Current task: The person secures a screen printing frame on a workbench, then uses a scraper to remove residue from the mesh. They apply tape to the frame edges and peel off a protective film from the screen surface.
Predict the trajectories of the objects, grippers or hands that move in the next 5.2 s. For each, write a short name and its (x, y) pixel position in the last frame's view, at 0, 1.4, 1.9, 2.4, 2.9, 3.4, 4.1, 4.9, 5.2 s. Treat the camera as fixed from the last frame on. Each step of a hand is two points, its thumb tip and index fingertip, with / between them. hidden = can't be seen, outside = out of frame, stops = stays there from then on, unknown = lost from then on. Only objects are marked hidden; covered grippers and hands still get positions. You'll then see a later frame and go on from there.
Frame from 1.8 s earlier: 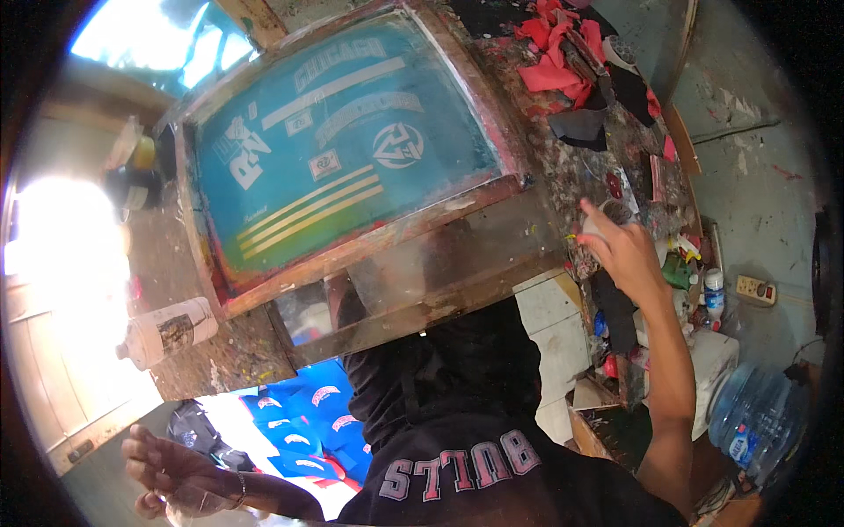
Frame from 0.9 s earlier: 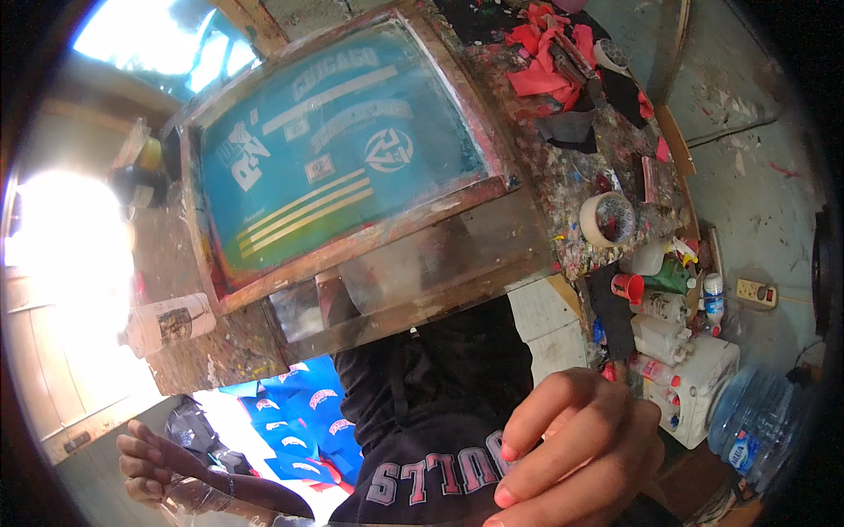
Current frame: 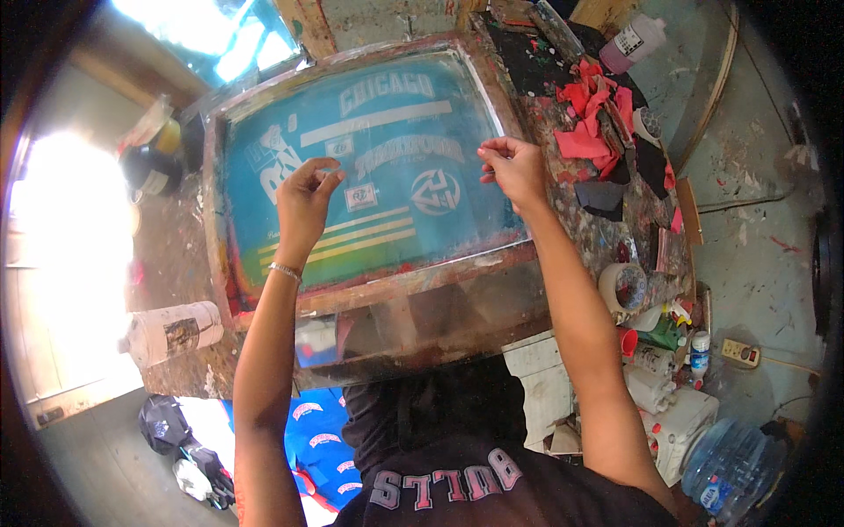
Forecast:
roll of clear tape: (622, 287) (622, 287) (622, 287) (622, 287) (622, 287) (622, 287) (622, 287) (596, 316) (570, 382)
left hand: (340, 175)/(334, 170) (348, 174)/(340, 164) (348, 176)/(338, 163) (383, 178)/(378, 148) (416, 201)/(412, 165) (419, 189)/(413, 160) (341, 199)/(320, 160) (572, 313)/(575, 307) (426, 349)/(423, 346)
right hand: (477, 149)/(479, 147) (468, 151)/(477, 150) (468, 152)/(481, 148) (451, 163)/(449, 150) (439, 177)/(437, 157) (442, 179)/(444, 154) (511, 218)/(523, 186) (586, 352)/(600, 338) (556, 401)/(572, 362)

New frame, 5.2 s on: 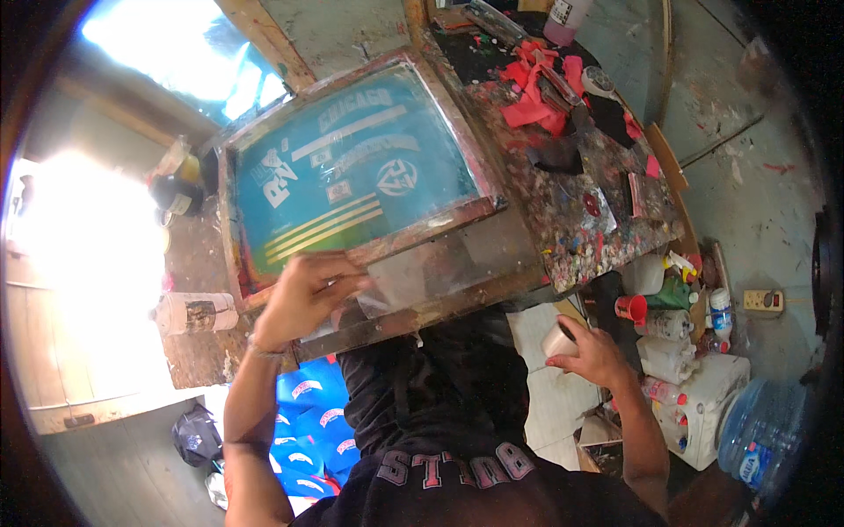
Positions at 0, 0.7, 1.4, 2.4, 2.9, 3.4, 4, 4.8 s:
roll of clear tape: (561, 343) (616, 397) (606, 230) (608, 238) (608, 238) (608, 238) (608, 238) (552, 322)
strip of clear tape: (455, 311) (235, 472) (219, 458) (354, 146) (377, 149) (382, 146) hidden hidden
left hand: (372, 288)/(372, 288) (143, 419)/(133, 412) (123, 380)/(111, 373) (283, 185)/(275, 187) (334, 171)/(319, 168) (374, 170)/(368, 146) (474, 207)/(465, 150) (408, 285)/(408, 279)
right hand: (545, 362)/(558, 321) (537, 507)/(560, 456) (573, 244)/(587, 202) (423, 124)/(433, 124) (427, 131)/(439, 131) (383, 156)/(388, 130) (559, 226)/(579, 207) (536, 348)/(544, 292)

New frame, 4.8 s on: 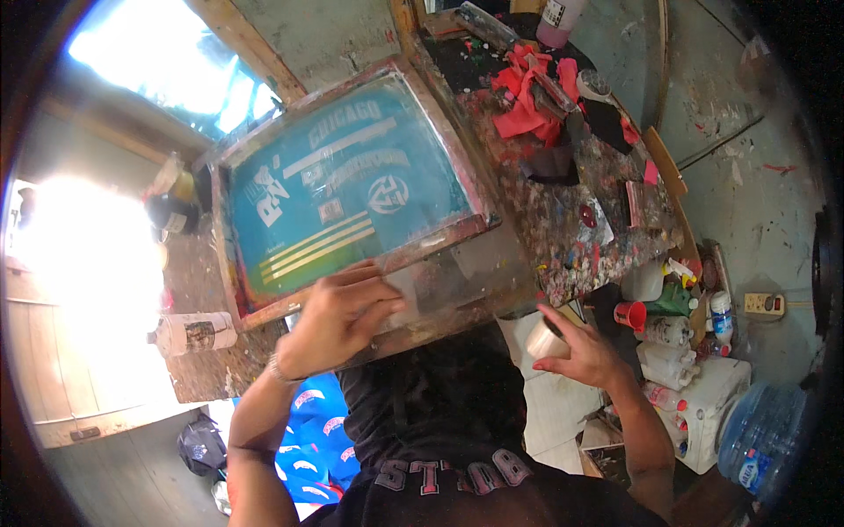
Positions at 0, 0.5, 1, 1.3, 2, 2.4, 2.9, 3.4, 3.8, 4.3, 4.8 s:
roll of clear tape: (549, 339) (547, 407) (538, 442) (562, 276) (616, 238) stops
strip of clear tape: (464, 320) (221, 471) (208, 477) (203, 479) (238, 467) (262, 393) (355, 284) (376, 245) (387, 228) (389, 233) (367, 212)
left hand: (401, 311)/(401, 305) (177, 478)/(173, 466) (150, 496)/(156, 485) (161, 481)/(165, 472) (160, 440)/(164, 440) (185, 393)/(184, 399) (286, 303)/(268, 308) (318, 270)/(303, 271) (337, 249)/(332, 256) (333, 246)/(329, 248) (365, 225)/(374, 200)
right hand: (532, 365)/(540, 308) (504, 486)/(487, 461) (493, 494)/(468, 490) (537, 318)/(526, 292) (516, 412)/(537, 366) (421, 419)/(428, 401) (423, 277)/(443, 246) (442, 225)/(457, 211) (445, 200)/(460, 187) (457, 207)/(459, 203) (370, 190)/(367, 183)

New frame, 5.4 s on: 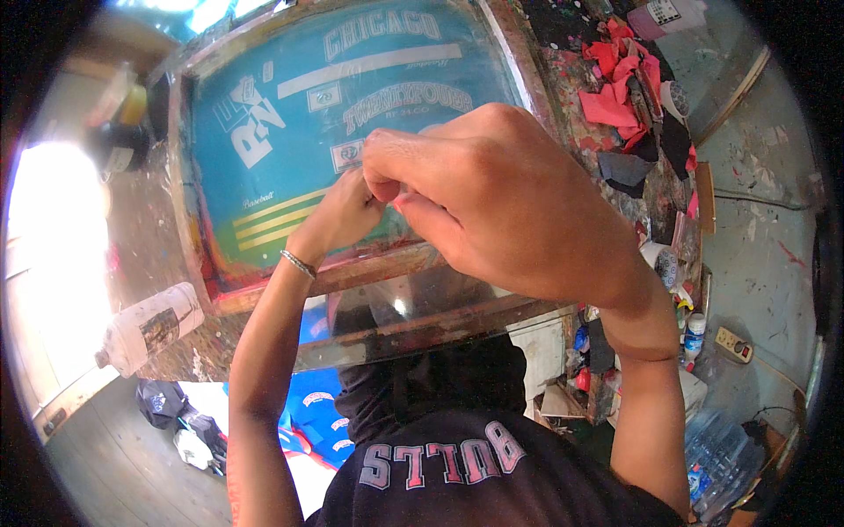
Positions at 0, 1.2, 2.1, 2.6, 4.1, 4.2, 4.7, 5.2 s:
strip of clear tape: (388, 200) (460, 171) (441, 209) (444, 216) (451, 224) stops
left hand: (383, 196)/(400, 184) (357, 194)/(371, 188) (379, 219)/(359, 211) (384, 226)/(360, 218) (384, 238)/(363, 230) (384, 237)/(362, 230) (388, 221)/(368, 213) (380, 232)/(363, 219)
right hand: (407, 193)/(399, 180) (547, 136)/(548, 126) (519, 198)/(510, 194) (518, 203)/(509, 199) (529, 215)/(507, 196) (530, 212)/(509, 194) (520, 200)/(514, 195) (525, 207)/(516, 201)

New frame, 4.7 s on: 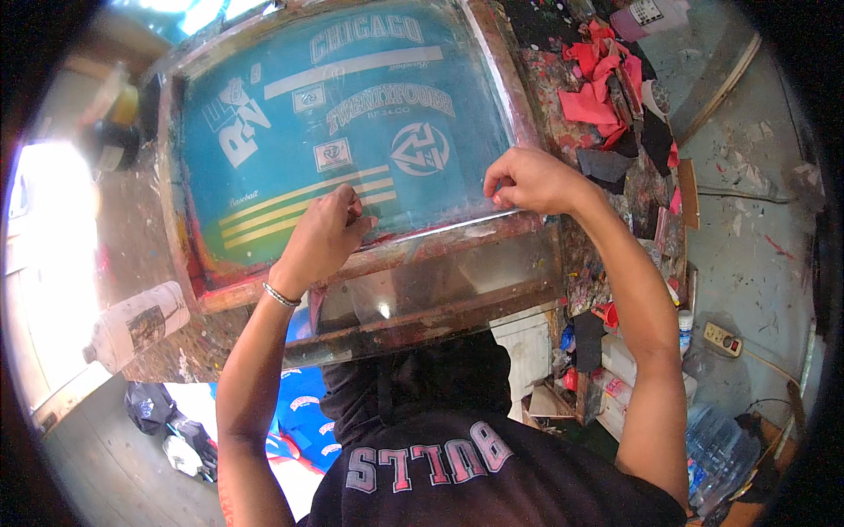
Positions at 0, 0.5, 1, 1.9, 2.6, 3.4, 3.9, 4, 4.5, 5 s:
roll of clear tape: (644, 258) (644, 258) (644, 258) (644, 258) (644, 258) (632, 244) (627, 316) (612, 322) (510, 361) (565, 376)
strip of clear tape: (430, 215) (429, 220) (437, 222) (451, 216) hidden hidden hidden hidden hidden hidden
strip of clear tape: hidden hidden hidden hidden hidden hidden hidden hidden (476, 363) (396, 454)
left hand: (369, 221)/(350, 213) (362, 232)/(345, 219) (412, 243)/(422, 230) (433, 278)/(425, 212) (364, 273)/(366, 240) (524, 318)/(530, 290) (604, 322)/(631, 281) (591, 325)/(613, 297) (454, 376)/(458, 374) (213, 474)/(197, 474)
right hand: (499, 199)/(494, 194) (505, 206)/(496, 200) (471, 212)/(447, 215) (489, 227)/(478, 176) (559, 243)/(559, 214) (627, 255)/(646, 225) (612, 340)/(644, 290) (600, 346)/(631, 290) (499, 390)/(520, 338) (537, 411)/(538, 391)

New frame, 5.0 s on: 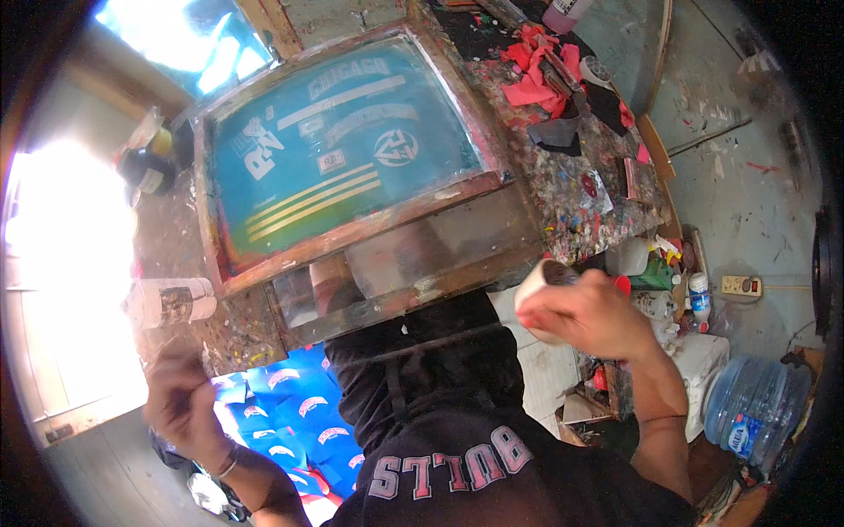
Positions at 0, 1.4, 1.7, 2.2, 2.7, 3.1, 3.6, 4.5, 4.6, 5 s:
roll of clear tape: (547, 295) (595, 222) (595, 222) (595, 222) (595, 222) (595, 222) (595, 222) (595, 222) (595, 222) hidden
strip of clear tape: (376, 356) (234, 467) (285, 396) (373, 98) (372, 96) (375, 96) (374, 94) (384, 94) (384, 94) (388, 88)
left hand: (209, 373)/(196, 376) (142, 369)/(134, 370) (146, 328)/(134, 327) (318, 118)/(309, 123) (327, 120)/(314, 108) (338, 114)/(330, 102) (333, 111)/(327, 106) (336, 109)/(335, 100) (350, 104)/(353, 91) (361, 101)/(364, 100)
right hand: (527, 334)/(525, 316) (535, 421)/(549, 369) (514, 338)/(516, 301) (424, 86)/(429, 91) (435, 86)/(440, 86) (423, 86)/(416, 76) (429, 73)/(427, 75) (439, 86)/(442, 81) stops

